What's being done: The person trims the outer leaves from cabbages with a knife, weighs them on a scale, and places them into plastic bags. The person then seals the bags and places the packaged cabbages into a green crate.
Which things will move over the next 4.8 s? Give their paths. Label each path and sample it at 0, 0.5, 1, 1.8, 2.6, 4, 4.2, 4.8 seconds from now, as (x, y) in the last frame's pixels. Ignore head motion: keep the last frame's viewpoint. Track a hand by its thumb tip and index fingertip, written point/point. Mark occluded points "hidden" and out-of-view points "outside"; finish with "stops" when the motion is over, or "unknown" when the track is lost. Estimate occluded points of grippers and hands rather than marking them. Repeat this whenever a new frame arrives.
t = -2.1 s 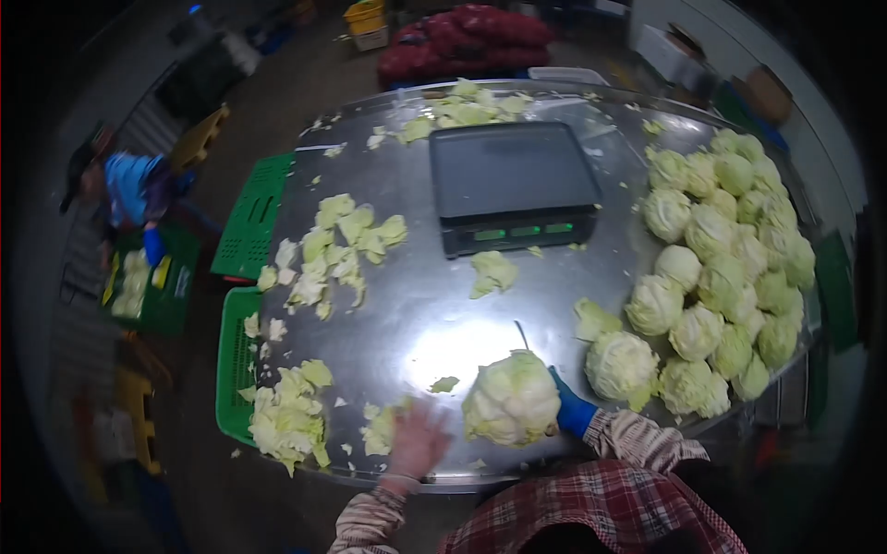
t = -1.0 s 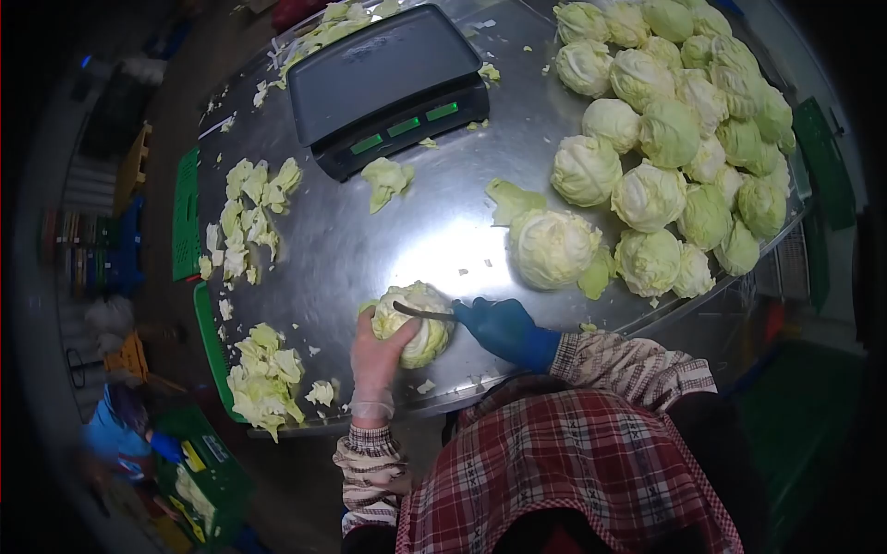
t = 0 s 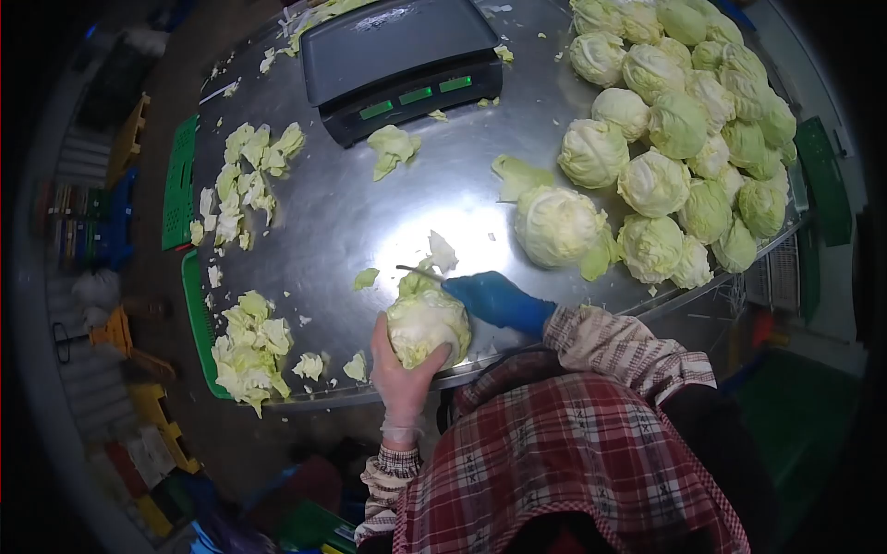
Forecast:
pale green cabbage: (427, 328) (412, 341) (395, 357) (400, 328) (390, 338) (428, 327) (427, 325) (435, 352)
curved knife with wooden handle: (437, 277) (409, 281) (397, 269) (405, 271) (407, 217) (444, 334) (441, 329) (443, 249)
large cupped cabbage leaf: hidden hidden (376, 286) (406, 216) stops
left hand: (446, 352)/(386, 319) (415, 357)/(370, 339) (358, 355)/(374, 346) (380, 340)/(375, 340) (374, 360)/(352, 341) (465, 343)/(378, 329) (471, 344)/(385, 327) (448, 389)/(391, 349)
right hand: (450, 295)/(450, 285) (418, 302)/(427, 284) (396, 276)/(393, 261) (412, 305)/(414, 271) (406, 258)/(419, 259) (459, 346)/(451, 290) (449, 336)/(445, 285) (420, 263)/(428, 233)

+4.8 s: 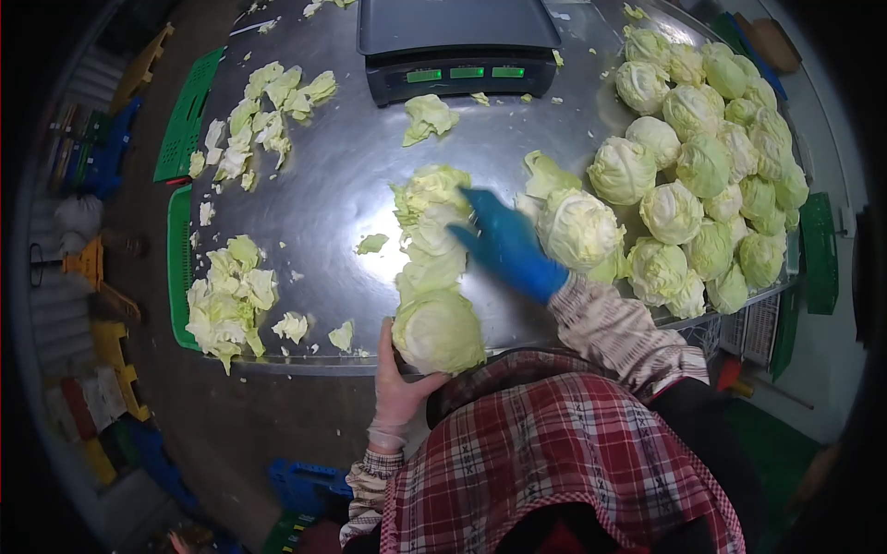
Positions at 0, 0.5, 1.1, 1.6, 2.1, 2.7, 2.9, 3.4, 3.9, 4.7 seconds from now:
pale green cabbage: (438, 332) (440, 320) (446, 317) (432, 342) (400, 326) (382, 326) (389, 325) (408, 321) (421, 323) (399, 318)
curved knife with wooden handle: (471, 227) (448, 309) (493, 214) (432, 224) (445, 258) (467, 243) (453, 266) (423, 319) (417, 288) (448, 248)
pale cabbage leaf: (435, 242) (413, 247) stops
small green cabbage leaf: hidden hidden (471, 254) (491, 205) stops
left hand: (446, 373)/(391, 322) (413, 305)/(404, 309) (412, 318)/(413, 304) (394, 362)/(394, 293) (363, 351)/(358, 286) (339, 356)/(345, 306) (350, 343)/(352, 305) (381, 320)/(384, 308) (394, 325)/(384, 311) (350, 319)/(370, 303)
right hand: (446, 237)/(457, 208) (455, 338)/(456, 285) (478, 250)/(479, 252) (446, 271)/(452, 273) (427, 268)/(429, 255) (439, 247)/(440, 238) (431, 281)/(432, 247) (433, 332)/(424, 283) (418, 298)/(425, 275) (437, 255)/(443, 249)

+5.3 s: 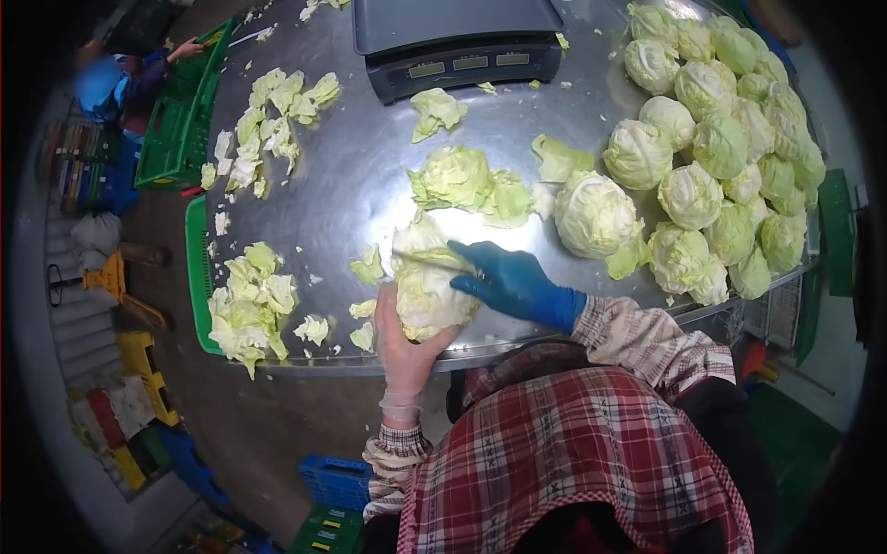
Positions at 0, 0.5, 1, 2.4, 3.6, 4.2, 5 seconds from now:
pale green cabbage: (434, 298) (432, 292) (423, 317) (393, 337) (425, 296) (422, 287) (395, 325)
curved knife with wooden handle: (455, 267) (451, 239) (473, 232) (416, 258) (450, 254) (436, 280) (463, 233)
left hand: (448, 325)/(392, 288) (450, 321)/(391, 291) (444, 343)/(382, 300) (331, 362)/(355, 311) (406, 316)/(384, 315) (449, 316)/(384, 278) (347, 351)/(364, 299)
right hand: (459, 288)/(456, 247) (452, 263)/(464, 239) (445, 264)/(465, 217) (406, 275)/(417, 240) (444, 289)/(449, 264) (435, 289)/(439, 238) (432, 254)/(439, 193)

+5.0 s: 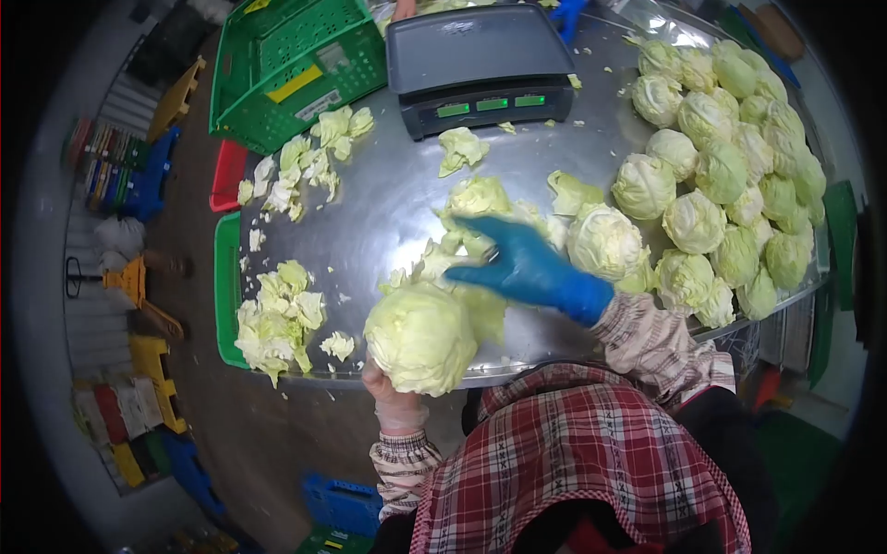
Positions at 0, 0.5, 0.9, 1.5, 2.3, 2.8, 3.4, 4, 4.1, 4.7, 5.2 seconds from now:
pale green cabbage: (420, 338) (413, 325) (416, 344) (430, 363) (442, 366) (437, 355) (438, 354) (430, 355) (434, 356) (427, 368) (405, 332)
curved knife with wooden handle: (484, 255) (446, 365) (497, 176) (487, 253) (441, 338) (454, 342) (464, 334) (487, 274) (467, 328) (441, 286) (454, 266)
left hand: (375, 358)/(392, 314) (396, 359)/(361, 312) (383, 390)/(356, 317) (400, 392)/(385, 314) (450, 399)/(406, 320) (455, 390)/(390, 323) (432, 396)/(380, 319) (415, 399)/(374, 321) (418, 400)/(375, 323) (362, 389)/(402, 315) (372, 344)/(413, 304)
right hand: (457, 271)/(464, 220) (457, 370)/(445, 302) (461, 234)/(472, 249) (458, 272)/(456, 258) (453, 358)/(436, 309) (468, 338)/(459, 304) (502, 310)/(475, 278) (512, 278)/(497, 243) (503, 312)/(479, 278) (445, 320)/(437, 281) (444, 307)/(435, 282)

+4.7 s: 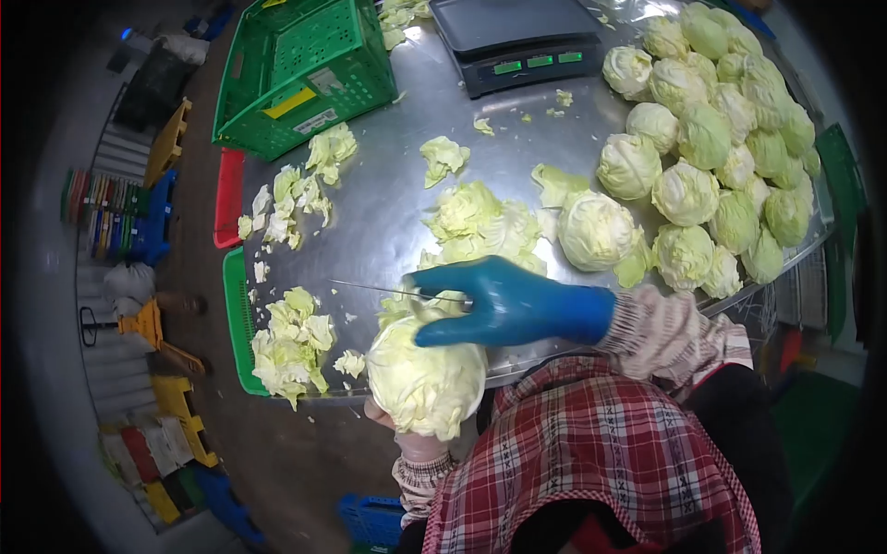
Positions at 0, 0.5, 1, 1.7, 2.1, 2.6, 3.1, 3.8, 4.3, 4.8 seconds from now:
pale green cabbage: (425, 374) (403, 343) (445, 325) (471, 293) (483, 282) (464, 330) (473, 351) (364, 310) (453, 285) (706, 319)
curved knife with wooden handle: (423, 295) (435, 274) (474, 265) (499, 302) (498, 274) (497, 234) (489, 283) (497, 272) (557, 276) (750, 323)
left hand: (364, 400)/(396, 326) (374, 357)/(408, 314) (400, 347)/(423, 320) (487, 305)/(432, 278) (507, 298)/(450, 271) (483, 360)/(423, 309) (495, 383)/(428, 325) (323, 351)/(337, 301) (407, 314)/(454, 259) (662, 348)/(666, 277)
right hand: (429, 327)/(420, 290) (429, 314)/(421, 292) (462, 306)/(459, 280) (529, 311)/(519, 293) (516, 270)/(517, 263) (492, 262)/(496, 258) (500, 295)/(495, 258) (468, 291)/(469, 274) (514, 313)/(513, 240) (740, 354)/(738, 285)

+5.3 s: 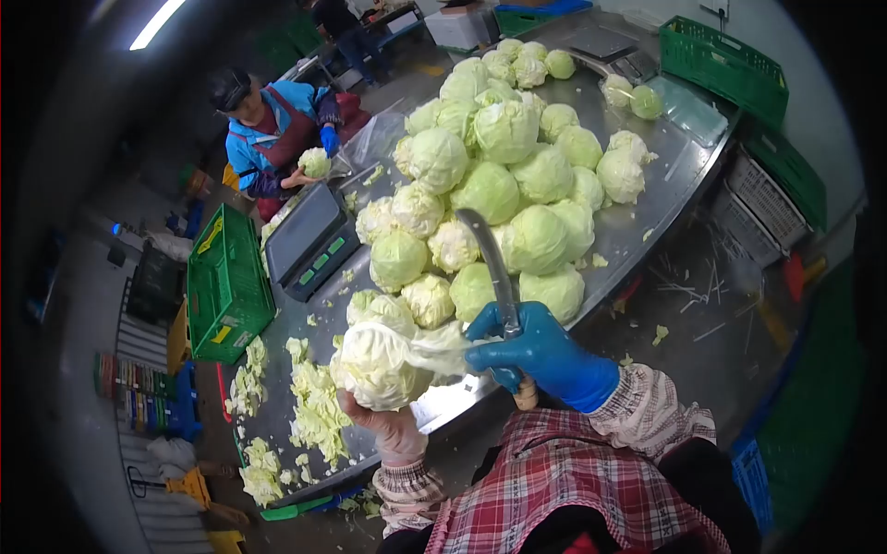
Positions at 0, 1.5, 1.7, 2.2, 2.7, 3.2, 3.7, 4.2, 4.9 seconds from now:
pale green cabbage: (383, 366) (647, 126) (625, 68) (599, 32) (608, 27) stops
curved knife with wooden handle: (503, 291) (660, 169) (675, 166) (687, 163) stops
clear plastic bag: hidden (682, 120) (682, 120) (682, 120) (672, 118) (686, 90) (691, 83) (682, 104) (697, 50)
left hand: (335, 393)/(351, 351) (621, 128)/(613, 128) (610, 67)/(605, 72) (599, 25)/(581, 34) (695, 105)/(683, 102) (712, 109)/(701, 82) (688, 68)/(685, 64) (704, 115)/(698, 98) (678, 33)/(677, 29)
right hand: (470, 356)/(467, 342) (672, 173)/(668, 162) (683, 163)/(670, 145) (726, 128)/(722, 126) (700, 126)/(695, 122) (679, 64)/(680, 69) (701, 73)/(697, 70) (712, 124)/(701, 116) (723, 48)/(710, 27)

